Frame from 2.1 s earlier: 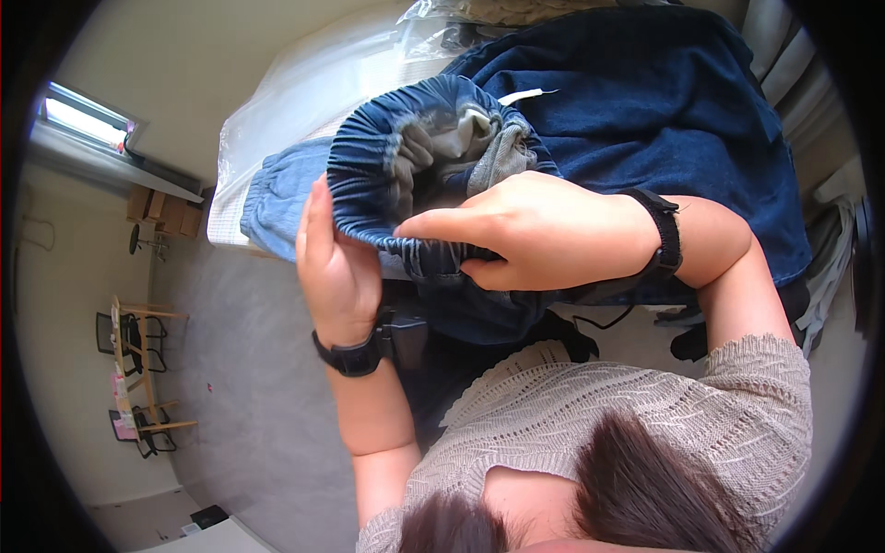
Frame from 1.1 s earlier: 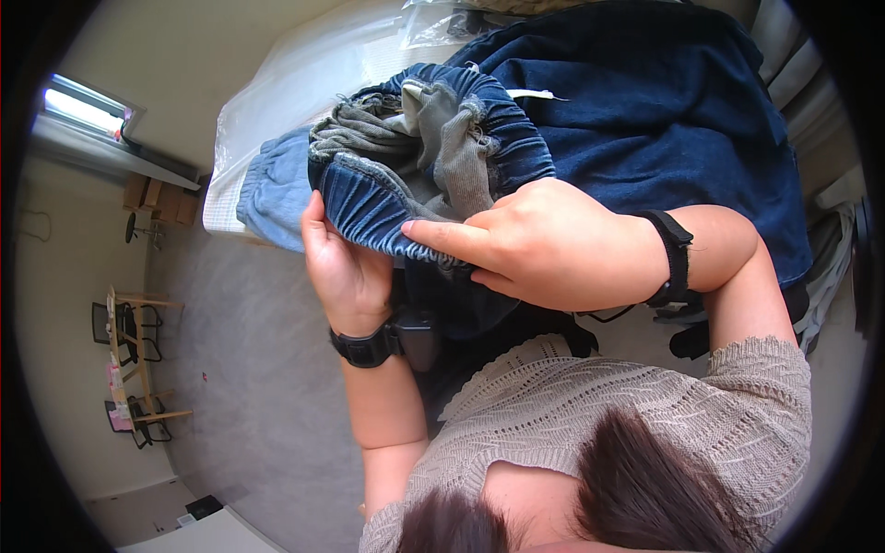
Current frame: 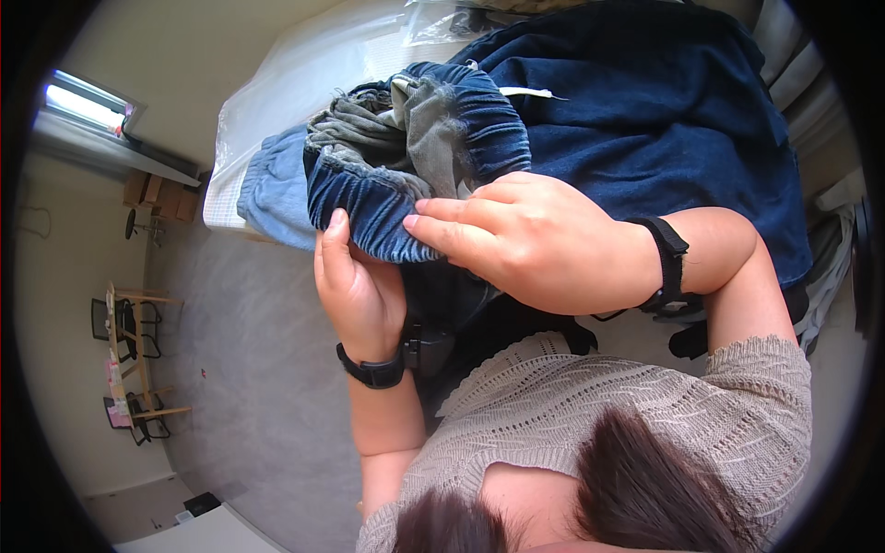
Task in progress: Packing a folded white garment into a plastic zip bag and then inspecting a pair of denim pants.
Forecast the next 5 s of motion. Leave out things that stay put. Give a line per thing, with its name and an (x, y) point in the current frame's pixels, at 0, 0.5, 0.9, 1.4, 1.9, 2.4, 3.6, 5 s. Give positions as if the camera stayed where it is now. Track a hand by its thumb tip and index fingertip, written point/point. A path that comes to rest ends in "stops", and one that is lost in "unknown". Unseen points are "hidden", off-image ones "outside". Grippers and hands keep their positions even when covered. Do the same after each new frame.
dark blue denim pants: (581, 122) (571, 118) (567, 123) (566, 116) (555, 124) (548, 132) (557, 138) (565, 151)
left hand: (339, 213)/(358, 188) (315, 216)/(333, 179) (302, 248)/(356, 235) (362, 235)/(372, 214) (345, 237)/(362, 207) (346, 234)/(373, 192) (358, 247)/(374, 212) (401, 216)/(368, 187)
right hand: (481, 258)/(450, 224) (446, 152)/(502, 221) (462, 194)/(476, 236) (462, 198)/(447, 217) (457, 168)/(425, 167) (455, 193)/(422, 181) (439, 209)/(417, 191) (430, 251)/(448, 229)

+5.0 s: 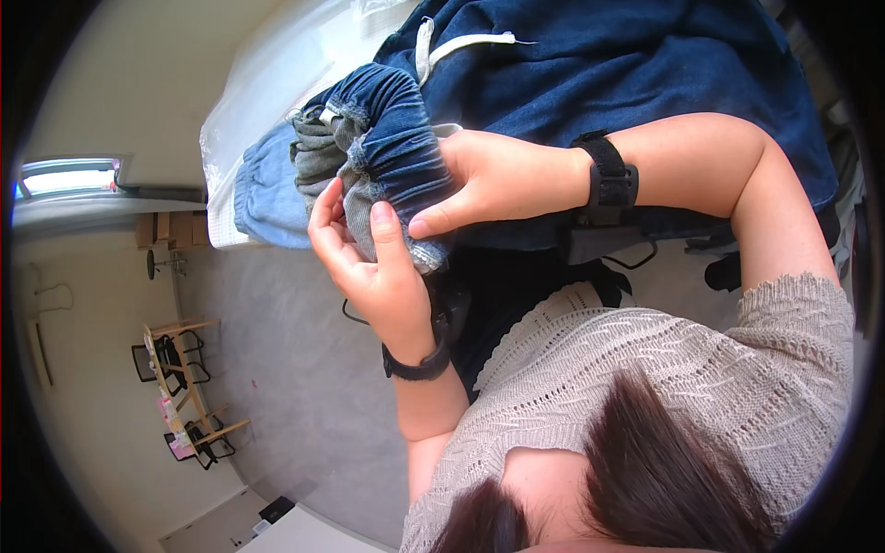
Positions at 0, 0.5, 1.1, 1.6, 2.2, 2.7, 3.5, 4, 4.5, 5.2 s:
dark blue denim pants: (546, 90) (548, 91) (557, 79) (552, 73) (552, 33) (560, 25) (540, 19) (538, 28) (547, 25) (547, 31)
left hand: (381, 202)/(341, 180) (406, 224)/(369, 206) (452, 232)/(427, 221) (479, 244)/(465, 227) (351, 127)/(320, 91) (336, 92)/(362, 94) (323, 196)/(330, 144) (286, 182)/(273, 180) (315, 233)/(311, 215) (389, 261)/(361, 240)
right hand: (420, 230)/(440, 200) (413, 188)/(409, 186) (423, 117)/(432, 121) (405, 81)/(397, 108) (412, 62)/(402, 111) (424, 50)/(398, 93) (457, 16)/(446, 39) (417, 128)/(397, 107) (433, 134)/(422, 89) (476, 123)/(439, 85)

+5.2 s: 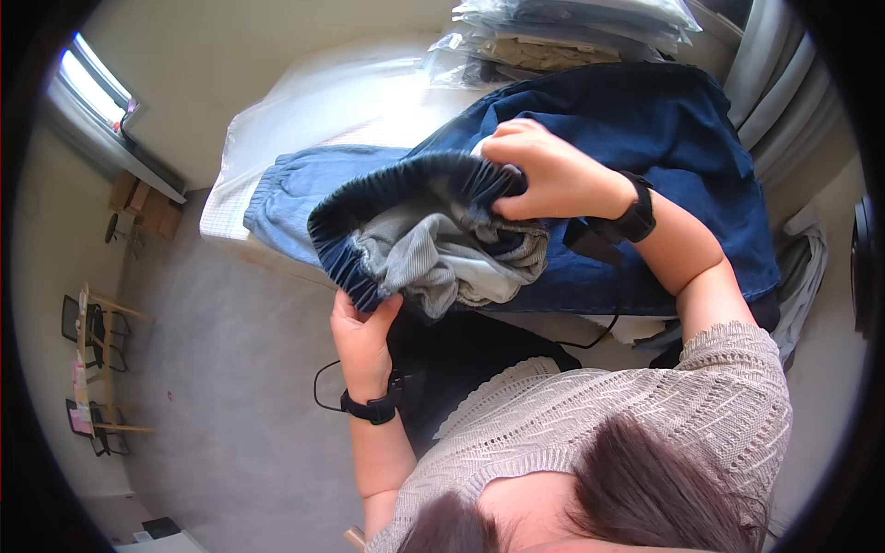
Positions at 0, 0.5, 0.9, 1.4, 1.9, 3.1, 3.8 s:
dark blue denim pants: (581, 145) (507, 225) (485, 235) (515, 222) (502, 138) (531, 138) (518, 152)
left hand: (400, 291)/(376, 266) (277, 252)/(273, 246) (282, 282)/(279, 269) (314, 304)/(333, 303) (289, 200)/(311, 196) (344, 208)/(394, 203) (358, 207)/(400, 197)
right hand: (509, 197)/(494, 161) (426, 71)/(414, 29) (477, 235)/(470, 228) (563, 274)/(525, 303) (671, 96)/(655, 125) (481, 155)/(457, 190) (479, 181)/(478, 221)

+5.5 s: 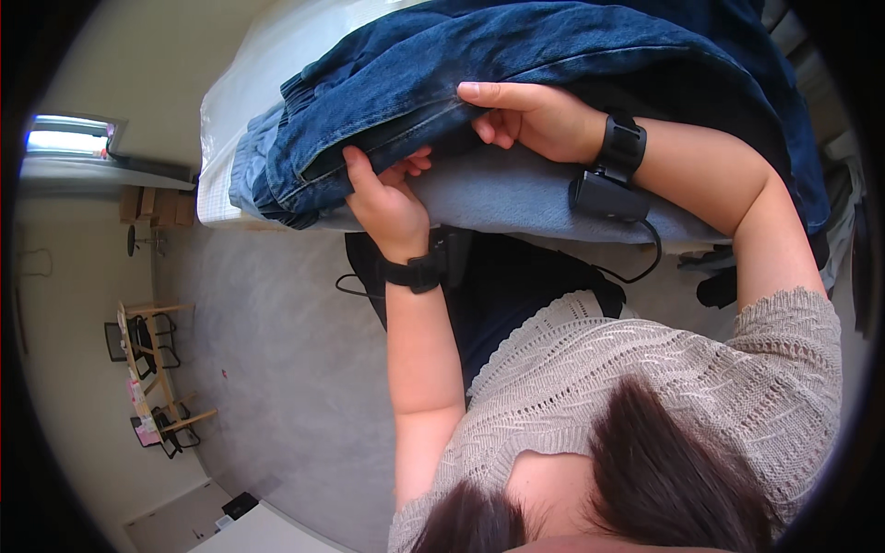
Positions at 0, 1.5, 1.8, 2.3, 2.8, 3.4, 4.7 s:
dark blue denim pants: (532, 48) (549, 45) outside (556, 11) (545, 13) (539, 21) (554, 27)
left hand: (345, 151)/(407, 135) (398, 122)/(432, 116) (308, 109)/(375, 96) (299, 112)/(312, 94) (353, 77)/(395, 74) (363, 94)/(397, 82) (374, 93)/(414, 75)
right hand: (469, 85)/(471, 121) (483, 79)/(490, 110) outside (500, 31)/(478, 37) (504, 38)/(495, 47) (496, 54)/(496, 56) (486, 76)/(491, 79)

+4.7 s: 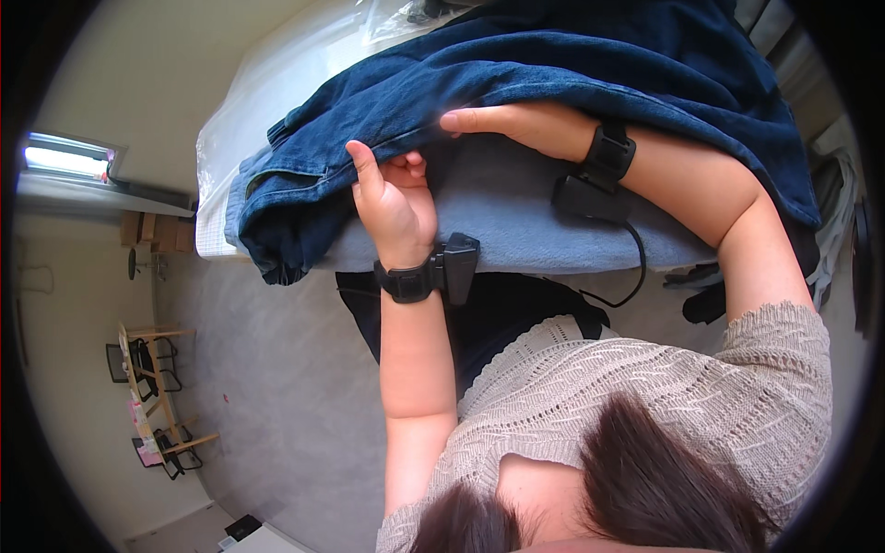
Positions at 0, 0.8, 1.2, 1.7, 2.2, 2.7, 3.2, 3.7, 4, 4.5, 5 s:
dark blue denim pants: (519, 66) (496, 53) (486, 49) (489, 40) (499, 51) (500, 55) (503, 59) (502, 58) (515, 36) (530, 41) (533, 46)
left hand: (350, 145)/(387, 124) (350, 155)/(403, 135) (320, 168)/(374, 153) (361, 143)/(405, 148) (342, 159)/(389, 142) (377, 141)/(417, 132) (350, 149)/(391, 136) (386, 132)/(414, 131) (365, 111)/(402, 101) (377, 95)/(388, 93) (407, 90)/(431, 82)
right hand: (452, 125)/(460, 123) (538, 16)/(509, 11) outside (476, 57)/(466, 75) (454, 91)/(466, 132) (451, 104)/(459, 139) (455, 111)/(471, 138) (457, 109)/(470, 134) (483, 62)/(472, 94) (558, 56)/(552, 75) (562, 52)/(557, 77)

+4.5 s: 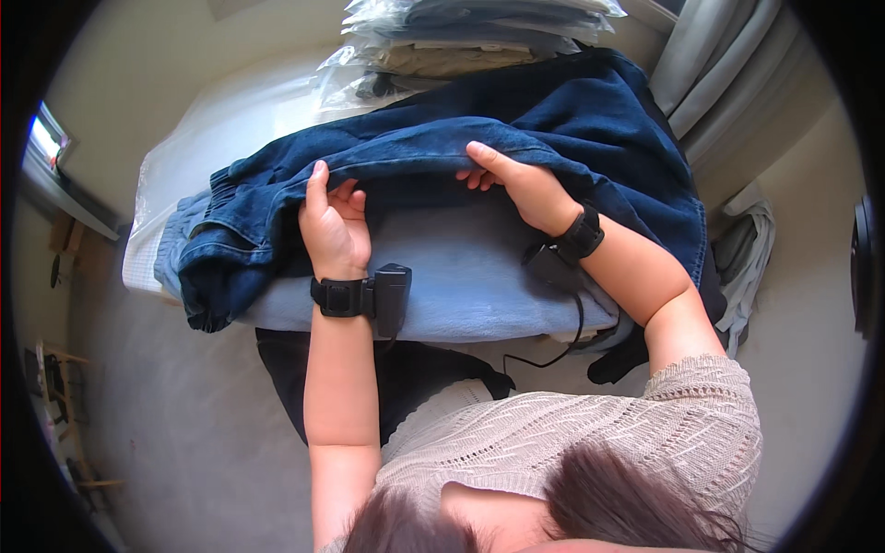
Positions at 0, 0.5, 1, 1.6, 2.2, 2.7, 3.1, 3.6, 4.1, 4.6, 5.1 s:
dark blue denim pants: (456, 131) (458, 137) (464, 137) (466, 136) (474, 132) (467, 137) (468, 135) (467, 132) (485, 116) (482, 127) (480, 127)
left hand: (318, 163)/(328, 163) (345, 163)/(365, 159) (360, 163)/(385, 160) (372, 164)/(395, 162) (356, 165)/(377, 159) (337, 170)/(354, 165) (371, 165)/(402, 170) (351, 164)/(388, 164) (402, 129)/(412, 138) (383, 148)/(399, 152) (399, 145)/(418, 155)
right hand: (478, 147)/(471, 163) (482, 143)/(474, 165) (476, 150)/(465, 172) (471, 159)/(468, 184) (512, 119)/(500, 139) (494, 119)/(484, 136) (507, 120)/(496, 140) (477, 138)/(461, 182) (494, 128)/(469, 168) (502, 117)/(486, 141) (502, 129)/(492, 150)

